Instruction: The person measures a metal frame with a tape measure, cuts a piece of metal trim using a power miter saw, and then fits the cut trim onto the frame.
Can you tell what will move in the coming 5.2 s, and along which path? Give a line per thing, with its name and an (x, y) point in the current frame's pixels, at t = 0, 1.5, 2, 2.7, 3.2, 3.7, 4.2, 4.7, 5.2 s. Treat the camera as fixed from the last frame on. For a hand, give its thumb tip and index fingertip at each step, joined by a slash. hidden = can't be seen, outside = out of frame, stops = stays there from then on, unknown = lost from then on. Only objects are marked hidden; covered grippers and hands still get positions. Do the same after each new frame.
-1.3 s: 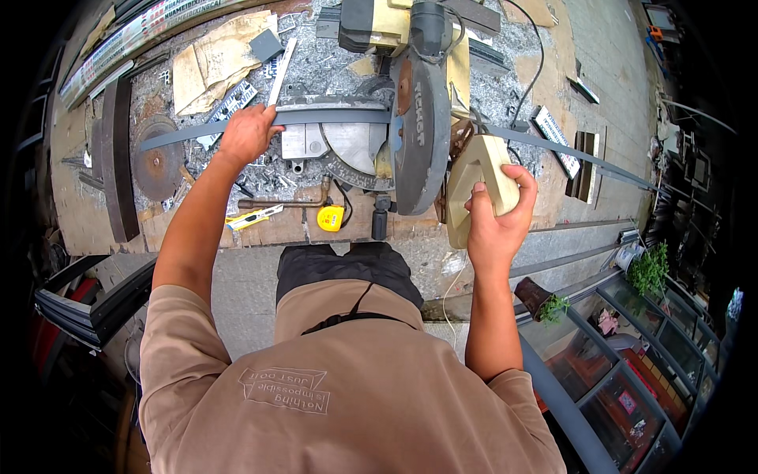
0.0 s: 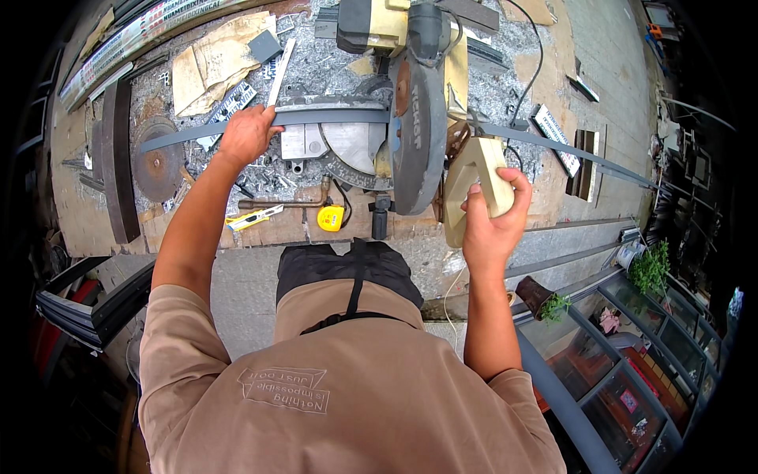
miter saw head with cream handle: (434, 130) (464, 41) (455, 15) (447, 36) stops
short gray metal trim piece: hidden (257, 150) (265, 198) (265, 294) (233, 374) (188, 379) (151, 400) (99, 378) (88, 361)
dark gray metal trim strip: hidden hidden hidden hidden (151, 345) (187, 374) (124, 356) (114, 355) (105, 328)
right hand: (476, 191)/(498, 175) (542, 59)/(562, 46) (540, 1)/(545, 2) (352, 274)/(350, 251) (225, 375)/(223, 359) (166, 386)/(168, 372) (127, 379)/(122, 366) (115, 365)/(105, 370) (134, 322)/(141, 314)

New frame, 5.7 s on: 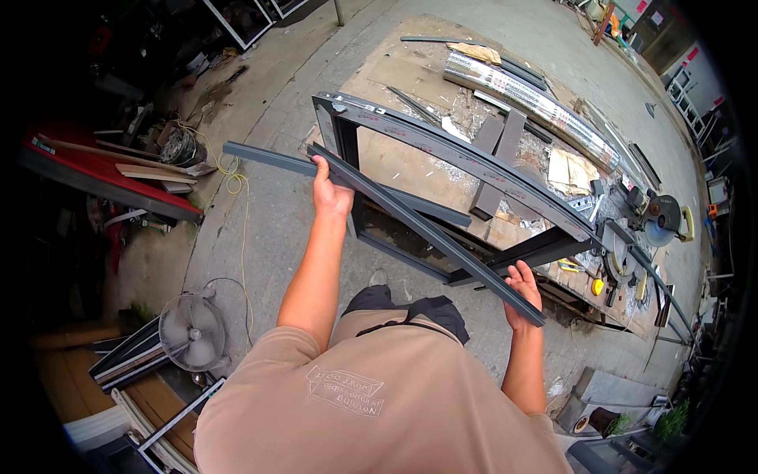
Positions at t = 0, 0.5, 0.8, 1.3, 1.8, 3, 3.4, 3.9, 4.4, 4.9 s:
short gray metal trim piece: (343, 179) (355, 163) (367, 150) (360, 157) (353, 157) (361, 153) (367, 153) (363, 156) (359, 168) (342, 253)
dark gray metal trim strip: (432, 235) (439, 204) (466, 188) (462, 182) (454, 183) (458, 172) (463, 173) (463, 178) (463, 160) (463, 160)
left hand: (314, 158)/(327, 155) (341, 138)/(353, 140) (345, 121)/(354, 123) (326, 116)/(340, 117) (322, 116)/(335, 117) (323, 115)/(338, 116) (324, 117)/(343, 115) (326, 117)/(344, 118) (349, 139)/(348, 141) (358, 255)/(350, 247)
right hand: (514, 283)/(517, 265) (534, 267)/(522, 262) (550, 241)/(538, 233) (539, 220)/(524, 224) (528, 221)/(511, 223) (537, 212)/(521, 212) (540, 218)/(526, 214) (537, 221)/(523, 220) (487, 254)/(483, 250) (434, 293)/(433, 280)

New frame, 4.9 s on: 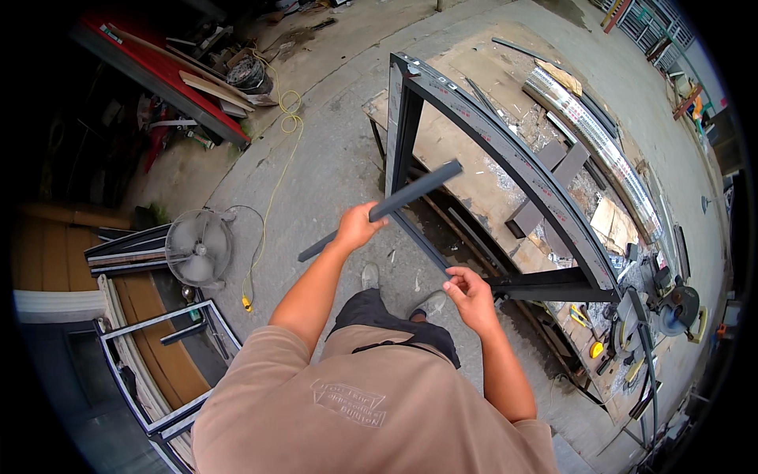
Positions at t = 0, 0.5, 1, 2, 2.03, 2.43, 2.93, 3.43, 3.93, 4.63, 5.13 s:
short gray metal trim piece: (371, 216) (359, 284) (400, 284) (430, 254) (429, 253) (429, 250) (429, 249) (430, 251) (429, 250) stops
left hand: (386, 223)/(381, 213) (372, 301)/(382, 287) (329, 333)/(332, 326) (346, 298)/(344, 294) (345, 296)/(344, 292) (357, 265)/(356, 263) (368, 252)/(368, 250) stops
right hand: (445, 286)/(449, 274) (391, 315)/(400, 300) (418, 334)/(430, 330) (441, 282)/(449, 276) (440, 280)/(447, 274) (445, 275)/(450, 268) (443, 269)/(446, 264) (445, 268)/(448, 262) (440, 271)/(444, 265) (441, 271)/(446, 263) (452, 282)/(457, 277)

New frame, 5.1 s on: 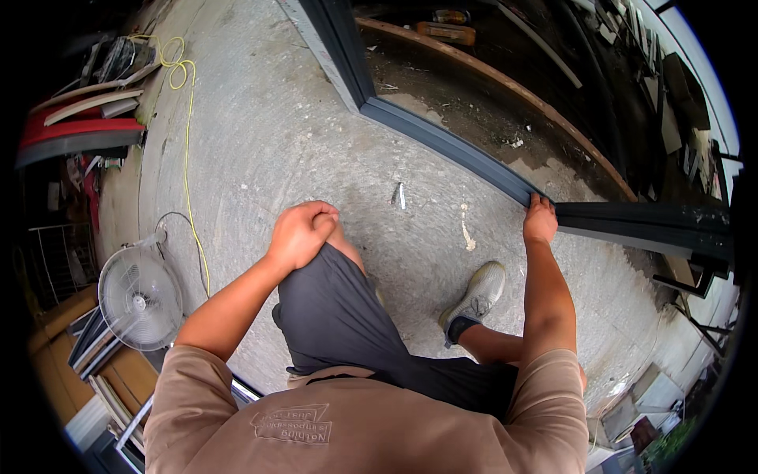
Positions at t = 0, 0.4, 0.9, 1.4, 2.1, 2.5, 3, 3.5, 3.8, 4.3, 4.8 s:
left hand: (331, 220)/(332, 214) (330, 219)/(331, 213) (323, 222)/(326, 217) (318, 217)/(321, 216) (320, 209)/(323, 208) (319, 167)/(311, 142) outside outside outside outside outside
right hand: (529, 209)/(535, 198) (529, 210)/(536, 198) (528, 201)/(537, 191) (518, 203)/(532, 189) (521, 198)/(524, 195) (540, 210)/(541, 210) (548, 213)/(549, 205) (540, 209)/(541, 207) (540, 210)/(541, 207) (532, 209)/(534, 205) (517, 197)/(524, 190)

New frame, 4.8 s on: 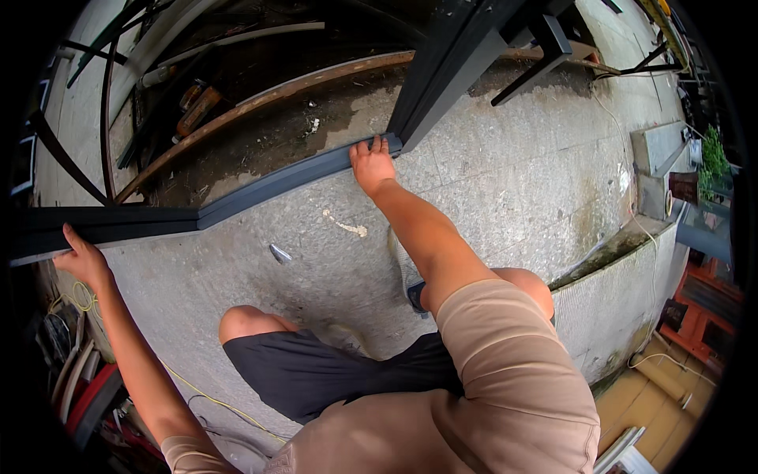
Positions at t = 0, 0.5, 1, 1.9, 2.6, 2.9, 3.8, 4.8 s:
short gray metal trim piece: (296, 174) (295, 174) (324, 199) hidden hidden hidden hidden hidden
left hand: (66, 223)/(62, 235) (67, 221)/(63, 240) (94, 220)/(86, 232) unknown
right hand: (357, 159)/(359, 147) (354, 149)/(355, 140) (376, 194)/(372, 182) unknown

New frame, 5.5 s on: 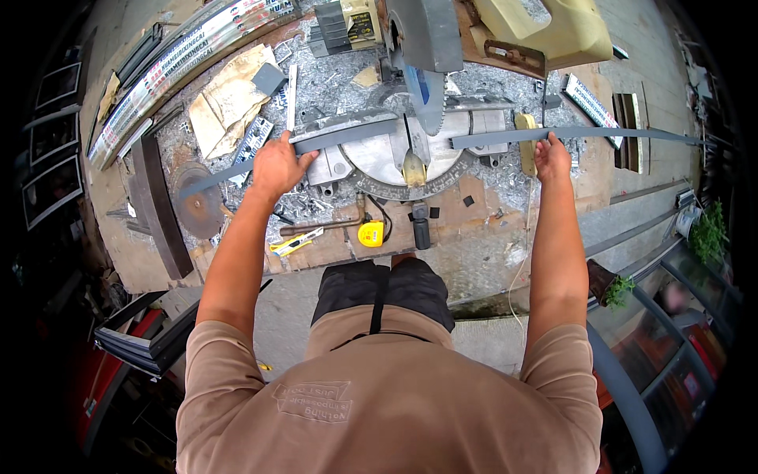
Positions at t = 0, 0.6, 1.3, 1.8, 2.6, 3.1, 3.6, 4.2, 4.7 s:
miter saw head with cream handle: (444, 36) (444, 36) (446, 96) (443, 137) (443, 137) (444, 134) stops
long gray metal trim stock: (586, 132) (553, 165) stops
left hand: (314, 153)/(286, 140) (322, 150)/(285, 155) (330, 146)/(294, 155) stops
right hand: (550, 131)/(545, 134) (618, 8)/outside (550, 110)/(571, 67) (501, 180)/(528, 154) (499, 189)/(526, 163) (505, 173)/(530, 144) stops

